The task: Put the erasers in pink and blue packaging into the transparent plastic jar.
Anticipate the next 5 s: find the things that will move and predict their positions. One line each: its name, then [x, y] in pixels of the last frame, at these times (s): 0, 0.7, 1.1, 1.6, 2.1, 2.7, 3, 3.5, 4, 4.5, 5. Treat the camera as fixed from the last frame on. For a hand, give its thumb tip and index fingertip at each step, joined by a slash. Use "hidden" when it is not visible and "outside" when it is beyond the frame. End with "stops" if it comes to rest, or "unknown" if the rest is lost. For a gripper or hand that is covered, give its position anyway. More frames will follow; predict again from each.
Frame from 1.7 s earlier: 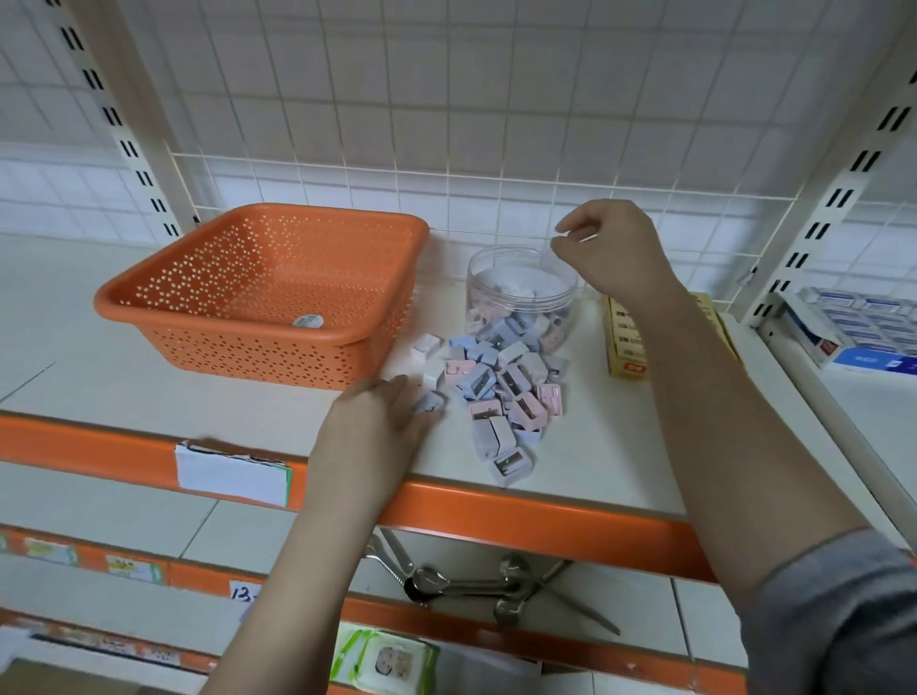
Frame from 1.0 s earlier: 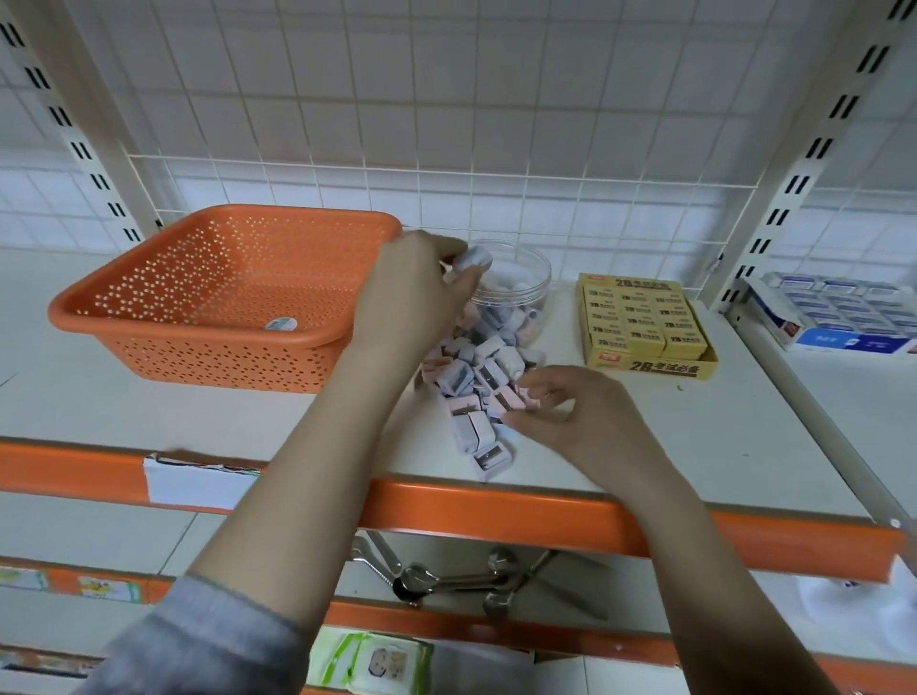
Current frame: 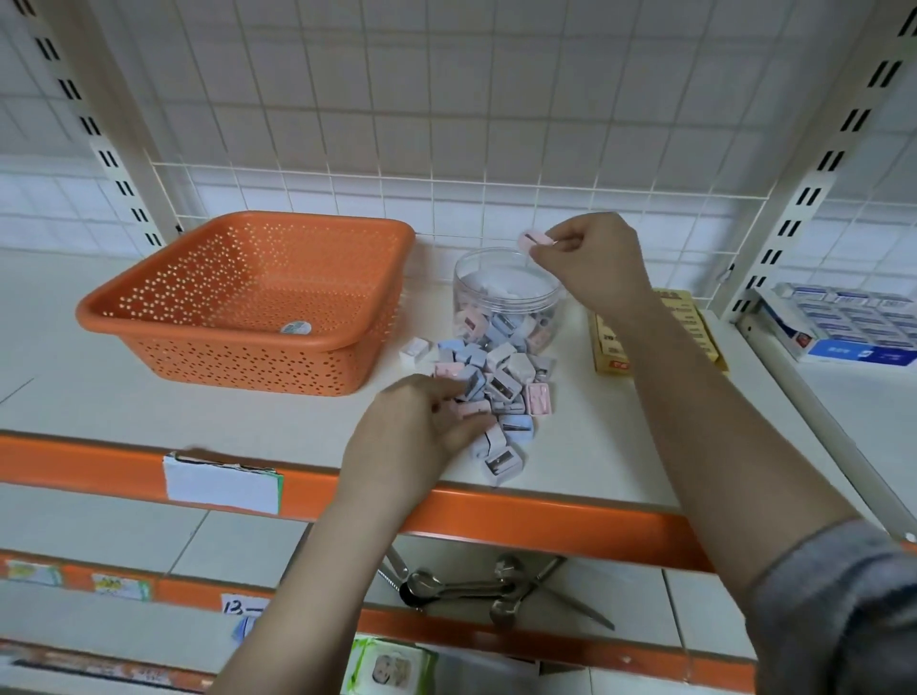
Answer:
pale lilac eraser: [477, 443] [469, 397] hidden hidden hidden hidden hidden hidden hidden hidden hidden
pink eraser: [539, 398] [539, 398] [539, 398] [547, 391] [535, 247] hidden hidden hidden hidden hidden hidden
pink eraser: [450, 371] [450, 371] [450, 371] [450, 371] [446, 372] [457, 338] [499, 268] hidden hidden hidden hidden
blue eraser: [517, 426] [517, 426] [517, 426] [517, 426] [517, 426] [517, 426] [517, 426] [517, 426] [533, 260] hidden hidden
white eraser: hidden hidden hidden hidden hidden hidden hidden hidden [419, 370] [448, 321] [478, 270]
left hand: [497, 415]/[471, 379] [494, 410]/[482, 371] [524, 265]/[508, 241] [468, 300]/[470, 286] [435, 376]/[440, 347] [442, 353]/[446, 324] [501, 268]/[491, 262] [465, 282]/[463, 277] [428, 371]/[421, 379] [425, 366]/[425, 373] [489, 277]/[485, 248]
right hand: [530, 241]/[542, 246] [576, 305]/[573, 296] [548, 417]/[544, 380] [534, 404]/[539, 375] [523, 259]/[534, 236] [573, 345]/[570, 331] [531, 423]/[531, 401] [513, 438]/[508, 404] [530, 270]/[535, 255] [505, 264]/[509, 256] [527, 393]/[523, 379]

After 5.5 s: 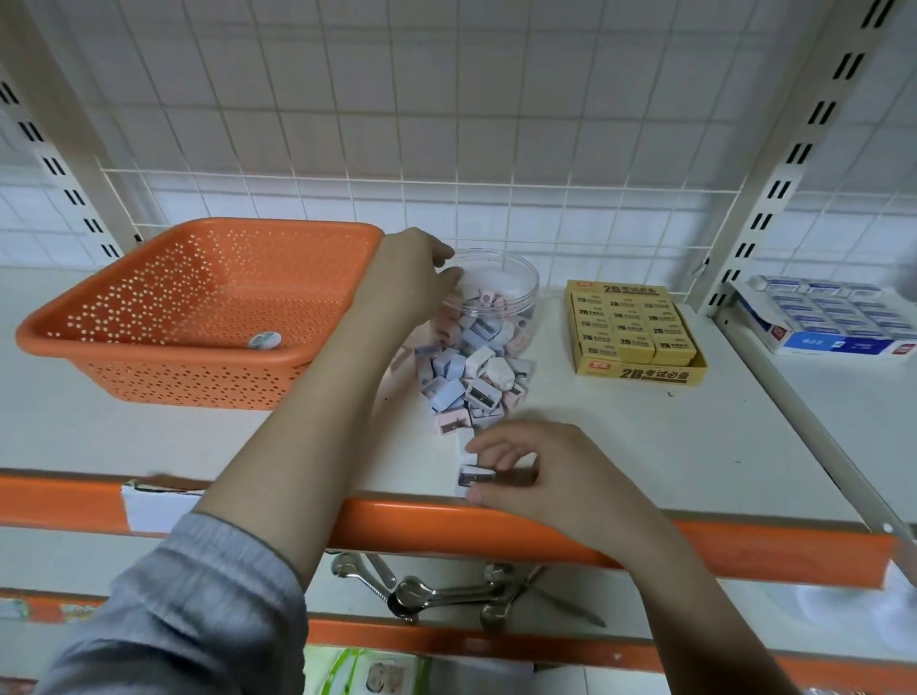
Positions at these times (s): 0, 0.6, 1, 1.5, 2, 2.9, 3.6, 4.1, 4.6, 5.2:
pale lilac eraser: [477, 479] [515, 372] [506, 250] hidden hidden hidden hidden hidden hidden hidden
blue eraser: [446, 394] [446, 394] [445, 391] [423, 379] [466, 265] hidden hidden hidden hidden hidden
white eraser: [499, 373] [499, 373] [499, 373] [499, 373] [499, 373] [495, 369] [497, 259] hidden hidden hidden
pink eraser: [453, 421] [453, 421] [453, 421] [453, 421] [453, 421] [453, 421] [450, 421] [453, 418] [457, 310] hidden
left hand: [455, 262]/[446, 240] [434, 352]/[445, 346] [459, 389]/[461, 384] [434, 383]/[432, 357] [472, 269]/[459, 238] [421, 367]/[435, 359] [439, 420]/[436, 393] [450, 423]/[446, 389] [464, 317]/[448, 299] [465, 281]/[454, 271]
right hand: [460, 493]/[457, 447] [509, 390]/[509, 373] [492, 257]/[500, 248] [496, 255]/[492, 261] [557, 361]/[549, 364] [497, 363]/[511, 383] [496, 254]/[507, 257] [536, 282]/[528, 288] [552, 398]/[548, 396] [548, 378]/[543, 366]

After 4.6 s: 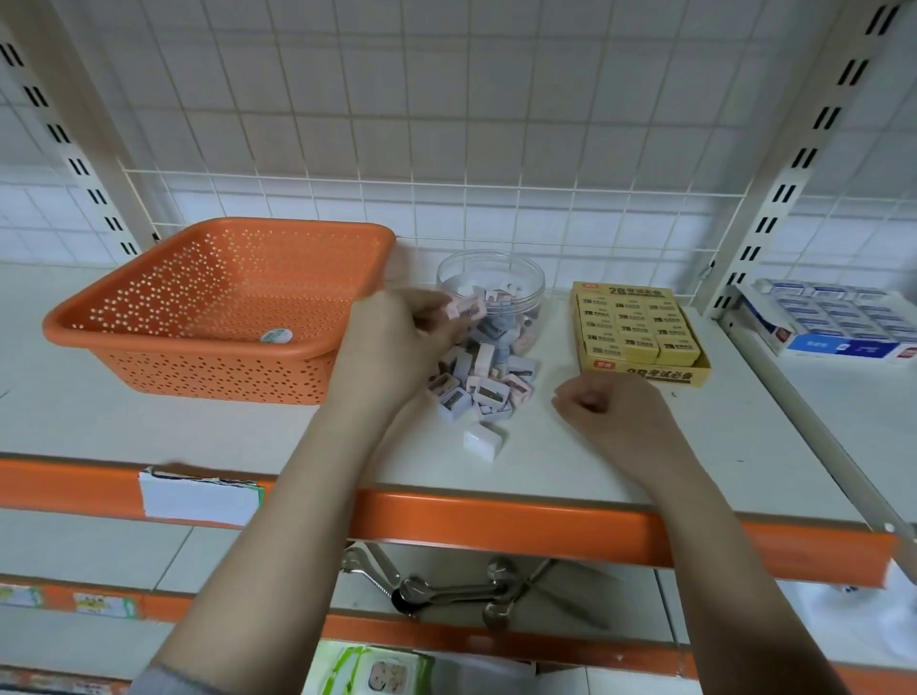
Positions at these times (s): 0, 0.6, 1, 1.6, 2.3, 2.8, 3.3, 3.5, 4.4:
blue eraser: [521, 367] [521, 367] [517, 362] [517, 272] hidden hidden hidden hidden hidden
white eraser: [483, 441] [483, 441] [483, 441] [482, 441] [481, 261] hidden hidden hidden hidden
pale lilac eraser: [491, 393] [491, 393] [491, 393] [491, 393] [491, 393] [491, 393] [493, 389] [505, 368] hidden
blue eraser: [454, 404] [454, 404] [454, 404] [454, 404] [454, 404] [454, 404] [454, 404] [454, 404] [437, 370]
left hand: [470, 314]/[456, 296] [473, 280]/[461, 271] [483, 400]/[481, 380] [474, 443]/[486, 421] [480, 257]/[473, 242] [460, 250]/[464, 251] [410, 387]/[421, 379] [410, 399]/[419, 392] [440, 378]/[428, 351]
right hand: [556, 396]/[552, 394] [553, 376]/[548, 364] [521, 366]/[522, 352] [517, 267]/[525, 275] [561, 375]/[554, 376] [550, 391]/[546, 383] [479, 401]/[476, 381] [489, 377]/[485, 359] [542, 284]/[530, 289]

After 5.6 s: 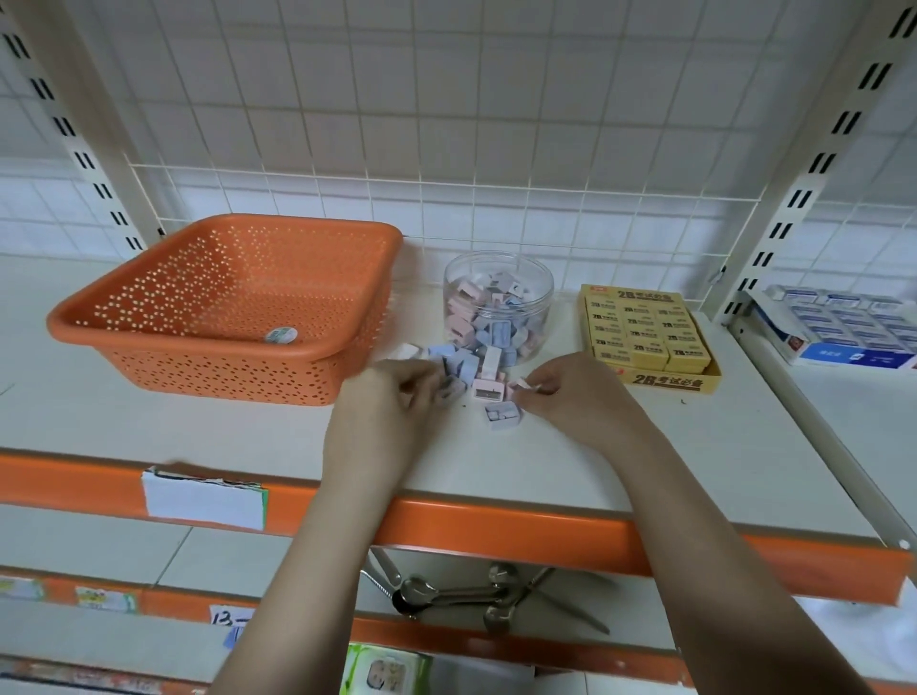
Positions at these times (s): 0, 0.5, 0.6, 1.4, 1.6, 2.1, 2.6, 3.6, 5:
pink eraser: [520, 387] [539, 337] [553, 290] hidden hidden hidden hidden hidden hidden
blue eraser: [450, 390] [448, 388] [448, 388] [447, 306] [479, 269] hidden hidden hidden hidden
left hand: [431, 377]/[440, 366] [456, 387]/[433, 380] [459, 390]/[440, 387] [442, 309]/[435, 324] [476, 265]/[462, 273] [465, 262]/[450, 250] [432, 364]/[419, 388] [431, 365]/[423, 379] [400, 423]/[406, 409]
right hand: [514, 387]/[525, 383] [540, 329]/[571, 362] [544, 281]/[565, 304] [553, 297]/[549, 306] [561, 359]/[551, 367] [523, 403]/[531, 388] [499, 412]/[511, 421] [521, 275]/[530, 251] [487, 397]/[495, 367]

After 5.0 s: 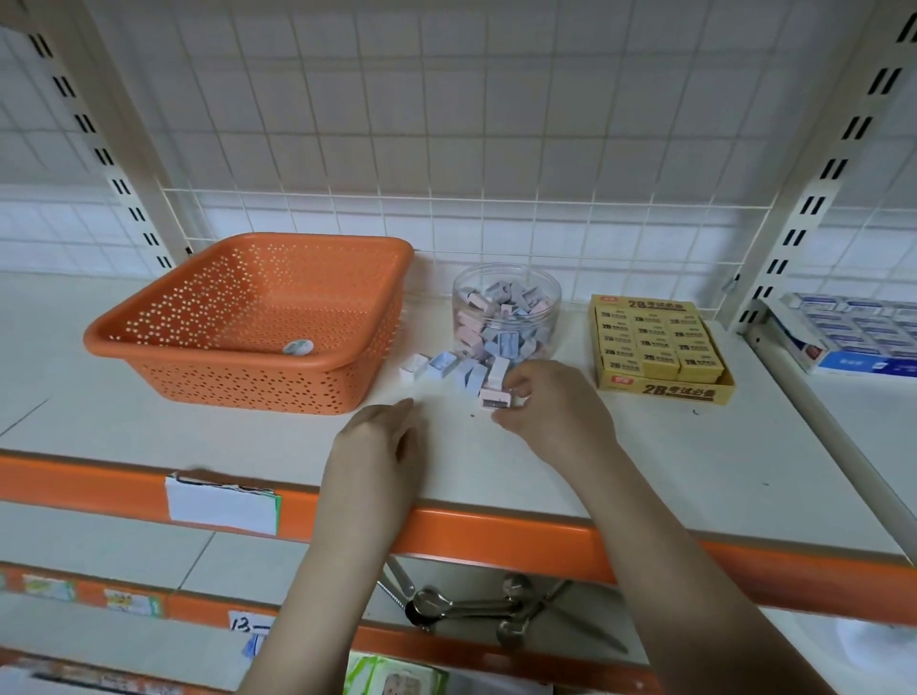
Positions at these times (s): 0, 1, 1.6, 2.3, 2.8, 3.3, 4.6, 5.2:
pink eraser: [496, 398] [584, 374] [522, 312] hidden hidden hidden hidden hidden
white eraser: [414, 367] hidden [436, 394] [512, 304] stops
white eraser: [497, 373] [497, 373] [497, 373] [497, 373] [502, 368] [543, 381] [526, 247] hidden
blue eraser: [466, 371] [466, 371] [466, 371] [466, 371] [466, 371] [466, 371] [430, 383] [515, 269]
left hand: [408, 432]/[415, 418] [432, 370]/[432, 385] [436, 400]/[430, 369] [497, 289]/[492, 250] [426, 405]/[439, 381] [443, 395]/[454, 377] [440, 392]/[439, 365] [523, 267]/[508, 258]
right hand: [495, 407]/[503, 377] [579, 378]/[579, 385] [529, 297]/[527, 302] [612, 364]/[605, 366] [494, 374]/[488, 344] [530, 385]/[536, 361] [506, 245]/[511, 250] [596, 394]/[584, 403]

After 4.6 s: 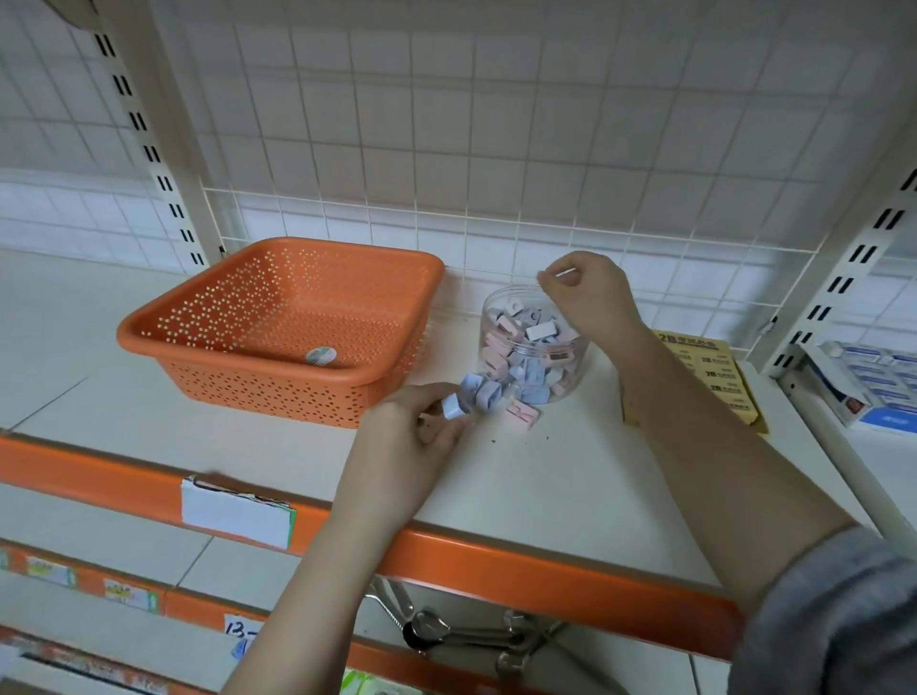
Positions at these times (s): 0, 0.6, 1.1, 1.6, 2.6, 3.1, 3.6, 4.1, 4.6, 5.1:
blue eraser: [454, 406] [546, 294] hidden hidden hidden hidden hidden hidden hidden hidden
pink eraser: [521, 414] [521, 414] [521, 414] [531, 413] [581, 296] [553, 306] stops
blue eraser: [489, 394] [489, 394] [489, 394] [489, 394] [473, 413] [487, 374] hidden hidden hidden hidden
blue eraser: [471, 384] [471, 384] [471, 384] [471, 384] [471, 384] [471, 384] [471, 384] [476, 368] [481, 349] [515, 309]
left hand: [465, 416]/[465, 387] [555, 293]/[540, 282] [489, 352]/[508, 349] [441, 423]/[452, 405] [481, 402]/[471, 405] [488, 374]/[481, 377] [528, 302]/[513, 285] [493, 377]/[480, 367] [487, 352]/[479, 369] [527, 312]/[518, 280]
right hand: [540, 270]/[544, 274] [625, 432]/[612, 440] [544, 416]/[546, 396] [525, 416]/[538, 418] [576, 297]/[587, 318] [582, 315]/[580, 311] [621, 428]/[611, 433] [624, 440]/[617, 424] [623, 439]/[616, 424] [618, 412]/[612, 396]

